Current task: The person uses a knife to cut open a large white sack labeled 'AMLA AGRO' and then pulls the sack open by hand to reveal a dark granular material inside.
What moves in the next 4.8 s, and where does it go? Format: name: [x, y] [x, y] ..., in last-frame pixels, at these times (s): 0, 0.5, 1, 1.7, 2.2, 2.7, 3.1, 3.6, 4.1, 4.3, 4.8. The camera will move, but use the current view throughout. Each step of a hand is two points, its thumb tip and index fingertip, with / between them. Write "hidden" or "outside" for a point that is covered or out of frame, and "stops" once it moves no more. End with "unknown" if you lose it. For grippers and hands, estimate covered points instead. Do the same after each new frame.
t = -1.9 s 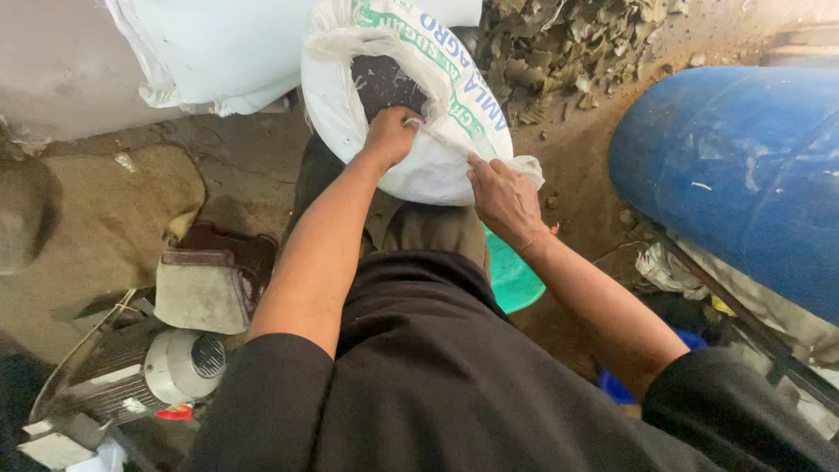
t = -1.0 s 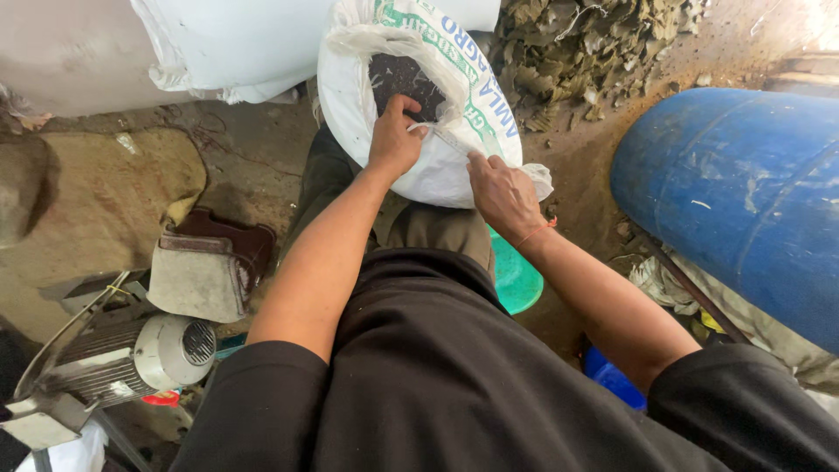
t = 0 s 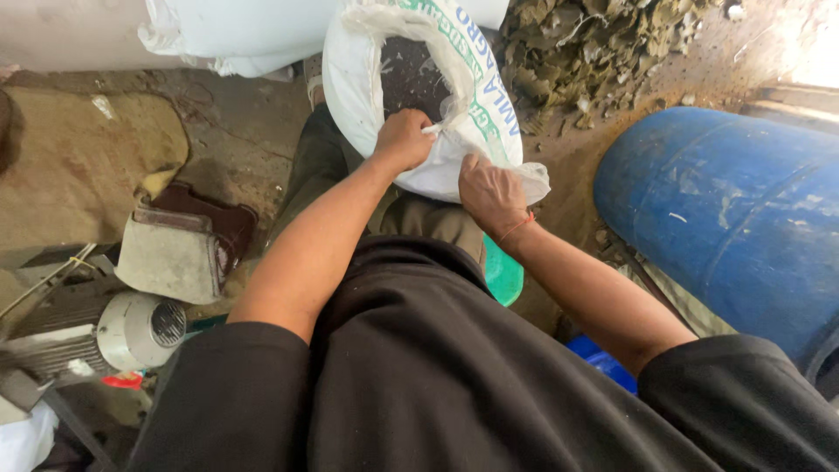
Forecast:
orange-handled knife: [465, 152] [465, 147] [467, 153] [478, 164] [478, 165] [504, 172] [496, 174] [501, 192] [526, 182] [508, 187] [496, 197]
left hand: [435, 135]/[429, 132] [441, 140]/[436, 137] [441, 145]/[439, 142] [441, 134]/[436, 137] [461, 157]/[435, 142] [474, 181]/[475, 163] [470, 181]/[463, 176] [467, 194]/[462, 194] [477, 214]/[469, 195] [488, 204]/[476, 192] [475, 205]/[470, 209]
right hand: [474, 172]/[479, 171] [473, 165]/[478, 163] [476, 167]/[479, 167] [485, 178]/[487, 178] [490, 186]/[494, 185] [518, 189]/[520, 192] [511, 191]/[514, 195] [508, 206]/[513, 206] [526, 194]/[534, 197] [515, 202]/[522, 202] [508, 207]/[513, 207]

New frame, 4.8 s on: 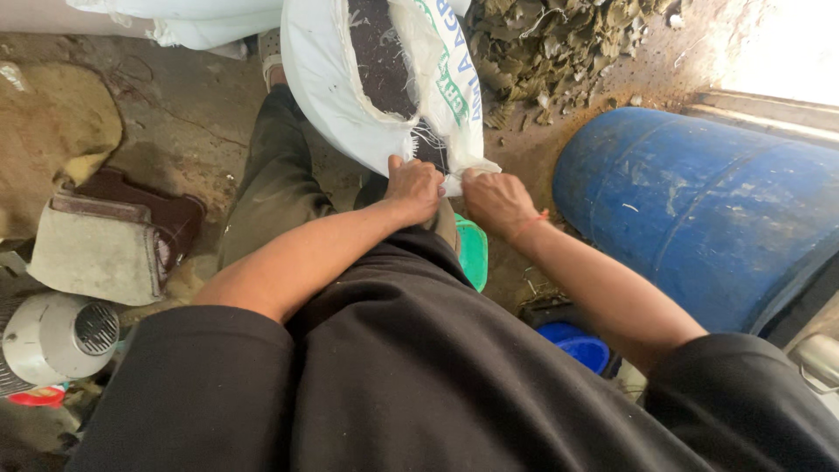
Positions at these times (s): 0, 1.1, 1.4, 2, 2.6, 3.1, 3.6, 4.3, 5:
orange-handled knife: [463, 181] [464, 197] [462, 198] [453, 198] [477, 204] [464, 208] [463, 215] [426, 138] [412, 137]
left hand: [441, 190]/[436, 195] [432, 202]/[430, 207] [431, 200]/[429, 206] [426, 209]/[421, 216] [439, 200]/[440, 201] [436, 199]/[436, 199] [434, 199]/[432, 199] [392, 112]/[392, 119] [382, 119]/[381, 132]
right hand: [475, 191]/[480, 191] [465, 203]/[478, 205] [462, 205]/[476, 207] [464, 204]/[470, 206] [475, 211]/[485, 215] [462, 216]/[475, 221] [465, 219]/[474, 220] [423, 148]/[437, 150] [408, 146]/[418, 146]

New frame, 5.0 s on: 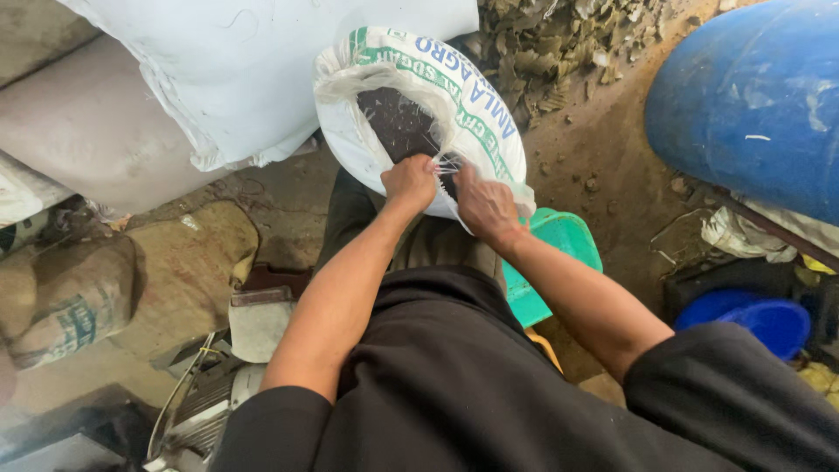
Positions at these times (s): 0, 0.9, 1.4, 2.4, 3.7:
white AMLA AGRO sack: [421, 125] [420, 124] [424, 138] [427, 137] [409, 328]
orange-handled knife: [458, 168] [442, 166] [479, 179] [641, 209] [406, 340]
left hand: [429, 160]/[433, 170] [427, 177]/[428, 187] [392, 220]/[388, 221] [338, 167]/[332, 123] [401, 356]/[376, 332]
right hand: [456, 177]/[467, 173] [451, 181]/[456, 178] [483, 183]/[496, 183] [648, 216]/[635, 219] [484, 343]/[464, 324]

